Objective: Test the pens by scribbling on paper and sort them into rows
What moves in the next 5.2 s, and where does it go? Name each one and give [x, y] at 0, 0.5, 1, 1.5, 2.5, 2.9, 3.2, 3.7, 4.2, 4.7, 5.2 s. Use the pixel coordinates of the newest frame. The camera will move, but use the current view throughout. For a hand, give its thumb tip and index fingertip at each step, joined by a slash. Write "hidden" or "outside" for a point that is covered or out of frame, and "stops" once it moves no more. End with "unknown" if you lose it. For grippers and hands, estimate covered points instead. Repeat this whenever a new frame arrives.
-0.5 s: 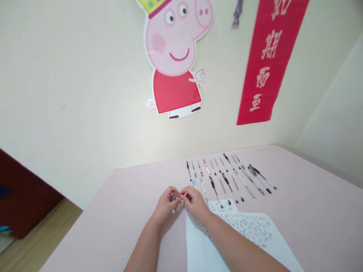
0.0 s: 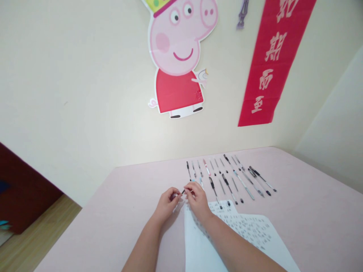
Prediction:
black ink refill: [183, 192] [182, 192] [183, 192] [182, 192] [183, 186] [188, 181] [189, 180] [182, 185] stops
right hand: [187, 190]/[184, 190] [185, 192]/[182, 192] [183, 194]/[179, 192] [187, 189]/[183, 187] [185, 193]/[179, 185] [191, 189]/[187, 179] [192, 190]/[188, 177] [187, 194]/[180, 182] [184, 198]/[176, 185] stops

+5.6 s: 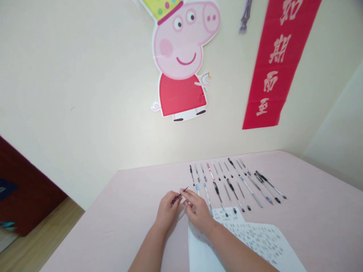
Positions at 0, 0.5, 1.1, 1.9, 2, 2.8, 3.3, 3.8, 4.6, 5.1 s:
pen grip and tip section: [176, 199] [176, 198] [162, 194] [166, 199] [165, 198] [172, 199] [172, 195] [173, 196] stops
black ink refill: [182, 193] [183, 194] [168, 188] [172, 193] [170, 193] [173, 188] [177, 190] [180, 193] stops
left hand: [180, 199]/[183, 198] [180, 199]/[183, 198] [168, 193]/[169, 193] [169, 204]/[170, 200] [170, 203]/[170, 198] [181, 198]/[178, 196] [174, 193]/[177, 194] [176, 195]/[177, 199] stops
right hand: [188, 204]/[179, 190] [187, 204]/[178, 191] [188, 205]/[178, 199] [190, 204]/[180, 201] [190, 204]/[180, 200] [186, 200]/[183, 203] [191, 194]/[189, 194] stops

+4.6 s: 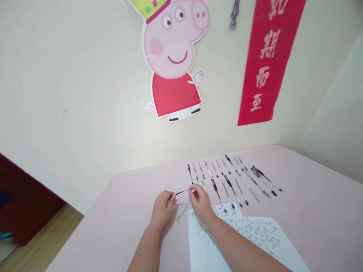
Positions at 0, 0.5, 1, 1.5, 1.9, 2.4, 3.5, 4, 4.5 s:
translucent gray pen barrel: [182, 213] [182, 213] [182, 213] [182, 213] [180, 211] [195, 185] [192, 186] [191, 188] [191, 189]
right hand: [190, 192]/[188, 191] [189, 192]/[187, 193] [188, 193]/[186, 187] [184, 214]/[179, 215] [181, 211]/[174, 211] [194, 188]/[196, 184] [192, 188]/[193, 185] stops

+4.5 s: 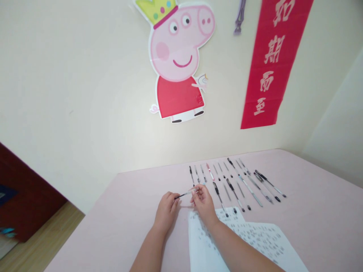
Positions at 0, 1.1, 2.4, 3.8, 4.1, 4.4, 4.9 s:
translucent gray pen barrel: [193, 192] [188, 196] stops
right hand: [192, 191]/[194, 190] [187, 196]/[187, 194] [187, 194]/[186, 194] [189, 193]/[187, 194] [190, 193]/[187, 189] [189, 192]/[189, 197] [189, 193]/[188, 195]

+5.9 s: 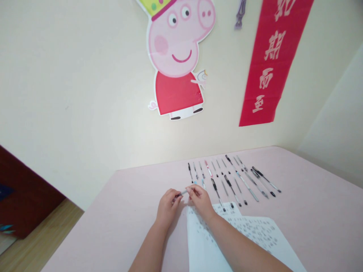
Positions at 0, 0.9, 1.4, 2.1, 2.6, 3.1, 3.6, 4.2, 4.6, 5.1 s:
translucent gray pen barrel: [185, 192] [185, 191] [185, 192] [185, 192] [185, 193] [185, 193] [189, 191] [189, 191] [189, 190] [185, 184]
right hand: [188, 188]/[186, 191] [188, 188]/[184, 187] [188, 189]/[183, 187] [187, 189]/[183, 190] [187, 189]/[183, 190] [187, 189]/[182, 192] [192, 184]/[187, 189] [193, 184]/[188, 188] [193, 183]/[188, 188] [193, 187]/[191, 181]

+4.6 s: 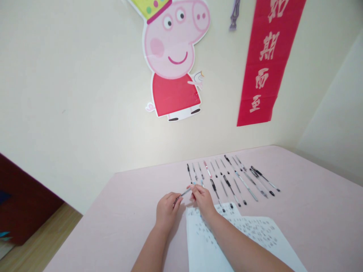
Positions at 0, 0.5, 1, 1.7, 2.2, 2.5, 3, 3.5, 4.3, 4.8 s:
pen grip and tip section: [178, 198] [180, 196] [179, 204] [198, 189] [212, 225] [211, 232] [220, 239] stops
translucent gray pen barrel: [187, 191] [184, 185] [187, 193] [212, 191] [225, 214] [223, 222] [233, 228] [230, 231] stops
left hand: [181, 198]/[182, 198] [182, 196]/[184, 200] [180, 195]/[185, 205] [184, 200]/[185, 201] [187, 204]/[188, 200] [197, 224]/[195, 195] [202, 236]/[197, 198] unknown
right hand: [191, 184]/[187, 189] [191, 188]/[189, 182] [191, 191]/[187, 182] [197, 189]/[194, 191] [206, 231]/[204, 230] [210, 239]/[207, 238] [220, 246]/[215, 247] stops

